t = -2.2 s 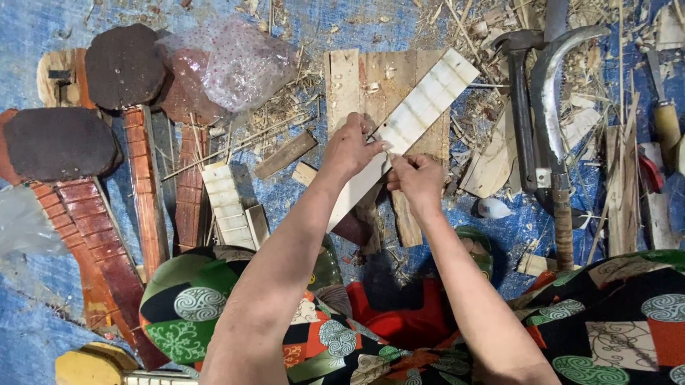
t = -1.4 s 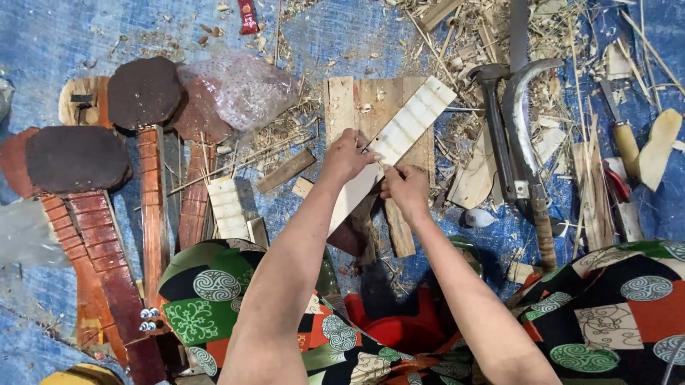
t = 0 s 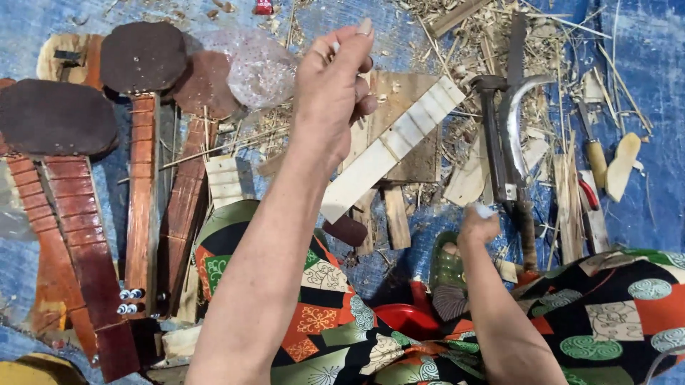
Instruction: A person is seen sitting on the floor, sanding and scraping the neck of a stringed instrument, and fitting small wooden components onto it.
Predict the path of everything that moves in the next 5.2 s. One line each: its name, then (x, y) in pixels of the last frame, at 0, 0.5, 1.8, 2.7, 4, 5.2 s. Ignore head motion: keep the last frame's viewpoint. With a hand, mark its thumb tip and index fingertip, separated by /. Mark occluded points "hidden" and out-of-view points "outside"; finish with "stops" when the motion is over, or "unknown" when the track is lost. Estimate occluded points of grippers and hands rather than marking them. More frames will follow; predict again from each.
small white glue bottle: (484, 212) (440, 149) (414, 143) (421, 154) (472, 176) (479, 218)
left hand: (361, 39)/(359, 33) (362, 46)/(357, 38) (369, 38)/(367, 41) (367, 43)/(361, 38) (372, 45)/(377, 35) (413, 81)/(408, 81)
right hand: (485, 208)/(494, 213) (432, 161)/(446, 139) (418, 154)/(423, 134) (427, 162)/(427, 150) (461, 185)/(476, 179) (474, 223)/(483, 224)

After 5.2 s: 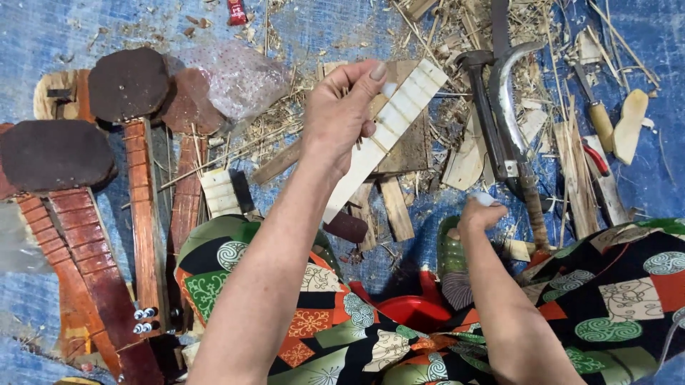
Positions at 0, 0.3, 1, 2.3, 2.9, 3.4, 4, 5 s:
small white glue bottle: (484, 200) (470, 200) stops
thin wooden fret stick: hidden hidden hidden (381, 144) (372, 154) (368, 155) (367, 156) (368, 160)
left hand: (382, 75)/(380, 73) (405, 92)/(395, 93) (384, 137)/(386, 132) (363, 136)/(363, 140) (346, 138)/(348, 137) (346, 146)/(350, 144) (351, 147)/(352, 146) (364, 150)/(351, 149)
right hand: (481, 204)/(491, 204) (451, 191)/(459, 195) (410, 150)/(411, 151) (397, 150)/(398, 144) (391, 159)/(390, 157) (387, 157)/(388, 155) (384, 162)/(386, 160) (390, 162)/(391, 161)

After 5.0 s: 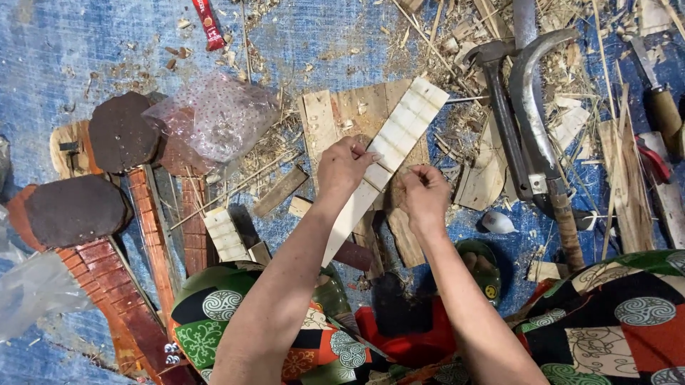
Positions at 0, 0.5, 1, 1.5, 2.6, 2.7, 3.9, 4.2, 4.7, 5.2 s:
small white glue bottle: (497, 222) (497, 222) (497, 222) (497, 222) (497, 222) (497, 222) (469, 166) (417, 149) (409, 151) (401, 144)
thin wooden fret stick: (383, 167) (383, 167) (386, 164) (383, 166) (371, 151) stops
left hand: (376, 157)/(363, 155) (376, 158)/(364, 154) (377, 158)/(364, 153) (378, 161)/(364, 156) (266, 139)/(277, 142) (187, 153)/(179, 163) outside/(0, 184) outside/(11, 183) outside/(31, 184) (5, 209)/(41, 198)
right hand: (406, 172)/(409, 169) (395, 171)/(399, 173) (395, 171)/(398, 175) (392, 175)/(397, 176) (407, 161)/(405, 169) (420, 177)/(417, 178) (455, 163)/(480, 152) (417, 161)/(435, 132) (417, 161)/(428, 127) (417, 150)/(415, 127)

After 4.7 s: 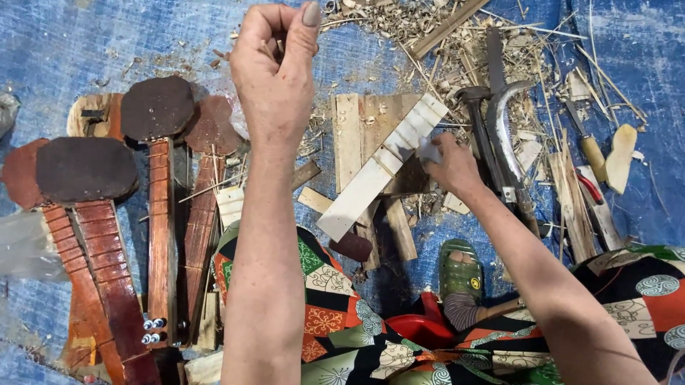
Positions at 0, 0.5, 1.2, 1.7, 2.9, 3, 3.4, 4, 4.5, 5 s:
small white glue bottle: (429, 152) (422, 149) (420, 143) (422, 145) (437, 161) (437, 161) (436, 162) (472, 170) (479, 218) (475, 217)
bunch of short wooden fret sticks: hidden hidden hidden hidden hidden (315, 79) (312, 83) (326, 88) (357, 101) (386, 119)
left hand: (311, 17)/(305, 30) (317, 24)/(313, 37) (326, 24)/(321, 35) (329, 25)/(325, 34) (305, 23)/(305, 32) (302, 27)/(302, 29) (283, 51)/(286, 24) (313, 57)/(318, 31) (354, 70)/(350, 44) (382, 82)/(383, 65)
right hand: (430, 166)/(437, 143) (429, 159)/(426, 144) (428, 154)/(425, 137) (430, 156)/(428, 139) (442, 170)/(440, 156) (441, 170)/(440, 157) (442, 174)/(440, 157) (468, 184)/(478, 172) (474, 219)/(490, 222) (454, 214)/(453, 213)

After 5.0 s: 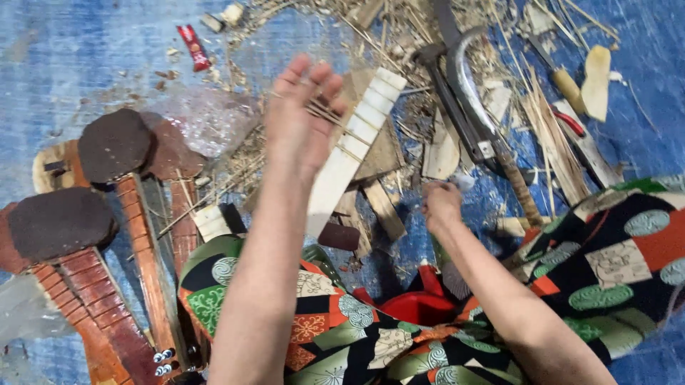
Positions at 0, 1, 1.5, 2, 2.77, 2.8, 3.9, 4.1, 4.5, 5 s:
thin wooden fret stick: hidden (361, 130) (354, 142) (351, 144) (352, 146) (352, 146) (353, 148) (353, 146) (354, 139) (351, 138)
left hand: (304, 75)/(303, 57) (309, 97)/(314, 81) (330, 135)/(335, 134) (330, 141)/(335, 139) (342, 140)/(339, 139) (343, 140)/(339, 139) (346, 141)/(337, 139) (347, 139)/(336, 135) (351, 134)/(336, 126) (343, 120)/(332, 115)
right hand: (430, 185)/(429, 184) (372, 133)/(374, 126) (371, 148)/(371, 142) (368, 150)/(367, 144) (362, 154)/(363, 150) (362, 154)/(363, 150) (363, 153)/(365, 152) (364, 152)/(365, 151) (365, 152)/(360, 142) (363, 161)/(359, 150)

